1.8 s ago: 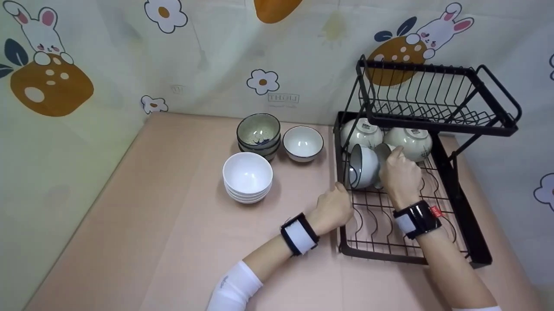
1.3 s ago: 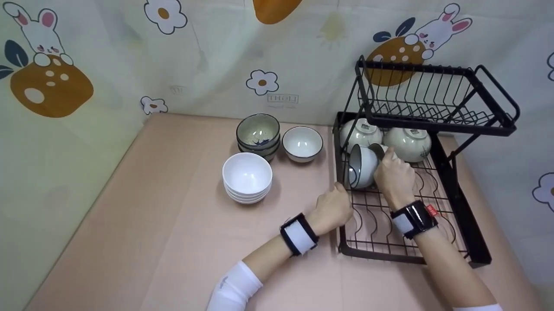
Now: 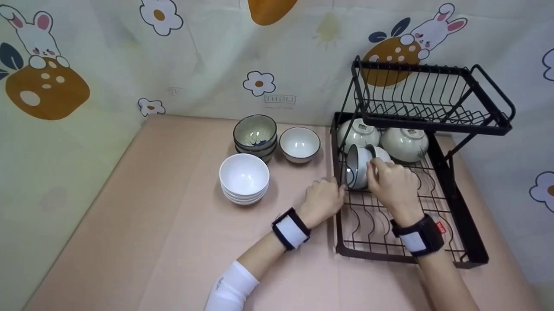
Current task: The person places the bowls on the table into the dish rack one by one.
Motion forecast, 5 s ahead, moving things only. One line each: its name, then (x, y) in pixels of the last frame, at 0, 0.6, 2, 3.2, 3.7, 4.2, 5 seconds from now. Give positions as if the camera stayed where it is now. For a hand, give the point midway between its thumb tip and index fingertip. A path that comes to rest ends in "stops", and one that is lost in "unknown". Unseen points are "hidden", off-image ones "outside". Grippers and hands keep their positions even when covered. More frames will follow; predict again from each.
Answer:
dark-rimmed floral bowl: (299, 144) (300, 142) (308, 141) (378, 173) (407, 165) (431, 159) (406, 165)
left hand: (334, 188) (304, 156) (296, 157) (351, 185) (350, 182) (333, 196) (337, 195)
right hand: (369, 167) (357, 176) (366, 171) (396, 170) (432, 164) (458, 162) (425, 160)

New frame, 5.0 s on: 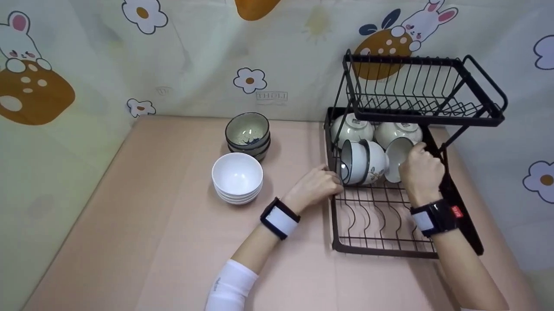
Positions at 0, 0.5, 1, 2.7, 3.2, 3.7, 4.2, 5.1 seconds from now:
dark-rimmed floral bowl: (400, 159) (388, 155) (384, 157) (386, 162) stops
plain white bowl: (237, 174) (237, 174) (237, 174) (236, 175) (258, 163) (283, 150) (311, 136) (372, 185)
left hand: (332, 191) (332, 191) (333, 191) (266, 168) unknown
right hand: (419, 153) (401, 150) (393, 154) (401, 155) (399, 155) (397, 156) (392, 158) (382, 171)

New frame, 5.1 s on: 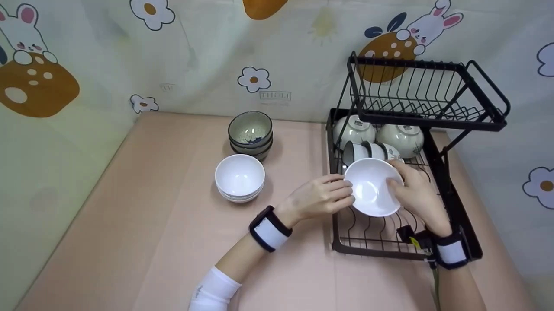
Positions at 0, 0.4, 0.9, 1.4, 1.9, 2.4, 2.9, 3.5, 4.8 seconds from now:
plain white bowl: (373, 187) (379, 182) (427, 162) (446, 159) (429, 163) (407, 165) stops
left hand: (347, 197) (352, 190) (333, 195) (332, 209) (333, 209) (333, 209) (333, 209) (327, 185) (266, 175)
right hand: (383, 173) (391, 169) (450, 158) (473, 158) (452, 159) (421, 154) (408, 159) (420, 153) (407, 160)

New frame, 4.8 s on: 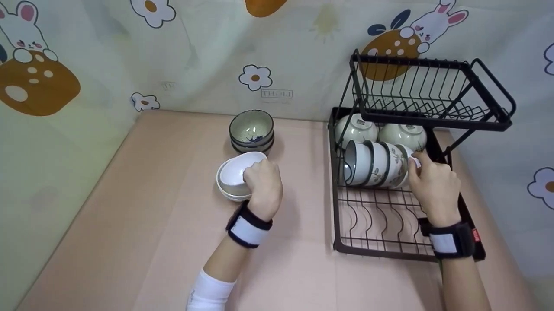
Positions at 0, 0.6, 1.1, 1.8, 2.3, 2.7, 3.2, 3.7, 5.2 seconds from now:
plain white bowl: (241, 169) (299, 142) (354, 162) (378, 179) (428, 156) (448, 153) (452, 156) (435, 164) (425, 164)
left hand: (267, 174) (295, 166) (331, 180) (351, 192) (333, 205) (333, 210) (334, 208) (334, 210) (331, 205)
right hand: (410, 159) (399, 161) (381, 167) (392, 173) (450, 159) (476, 158) (478, 159) (455, 159) (450, 153)

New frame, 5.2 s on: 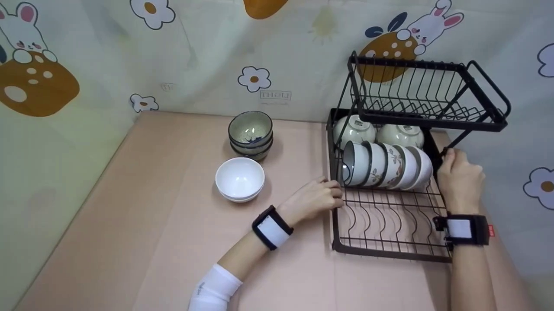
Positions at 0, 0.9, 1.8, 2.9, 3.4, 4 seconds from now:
plain white bowl: (240, 178) (238, 177) (246, 167) (352, 165) (366, 179) (372, 183)
left hand: (330, 206) (267, 175) (274, 174) (333, 184) (344, 197) (349, 194)
right hand: (447, 154) (430, 157) (386, 168) (380, 170) (385, 179) (393, 176)

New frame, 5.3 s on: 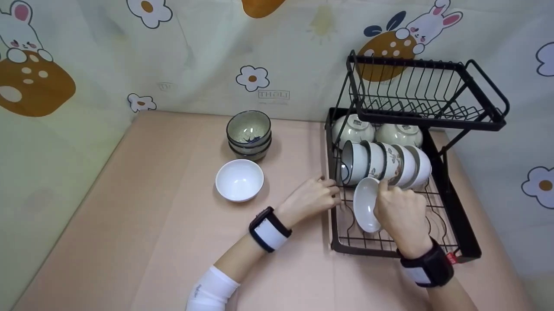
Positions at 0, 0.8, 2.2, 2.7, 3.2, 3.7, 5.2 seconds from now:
plain white bowl: (240, 181) (240, 181) (238, 180) (256, 171) (277, 159) (325, 149) (409, 178)
left hand: (330, 200) (330, 198) (264, 182) unknown
right hand: (385, 189) (375, 203) (375, 190) (376, 190) (376, 190) (373, 181) (436, 170)

